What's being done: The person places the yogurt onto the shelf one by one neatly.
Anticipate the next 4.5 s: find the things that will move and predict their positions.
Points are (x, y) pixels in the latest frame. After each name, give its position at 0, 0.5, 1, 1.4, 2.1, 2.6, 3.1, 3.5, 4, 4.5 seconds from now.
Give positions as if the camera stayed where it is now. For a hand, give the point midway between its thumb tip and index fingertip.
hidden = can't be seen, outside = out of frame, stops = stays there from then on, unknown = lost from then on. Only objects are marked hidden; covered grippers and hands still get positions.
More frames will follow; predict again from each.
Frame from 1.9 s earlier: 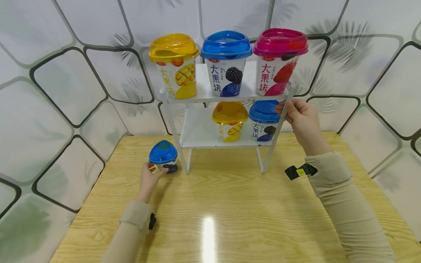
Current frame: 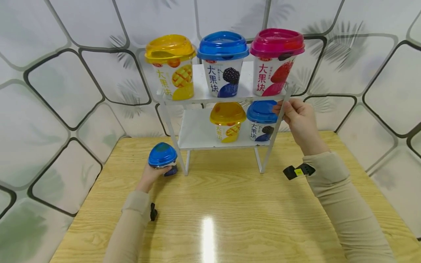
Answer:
blue-lidded blackberry yogurt cup: (164, 160) (162, 155) (155, 140) (154, 127) (147, 129) (154, 145) (186, 144) (192, 138) (192, 131) (192, 127)
left hand: (165, 158) (163, 155) (157, 141) (158, 130) (151, 131) (158, 147) (188, 145) (194, 139) (193, 141) (189, 147)

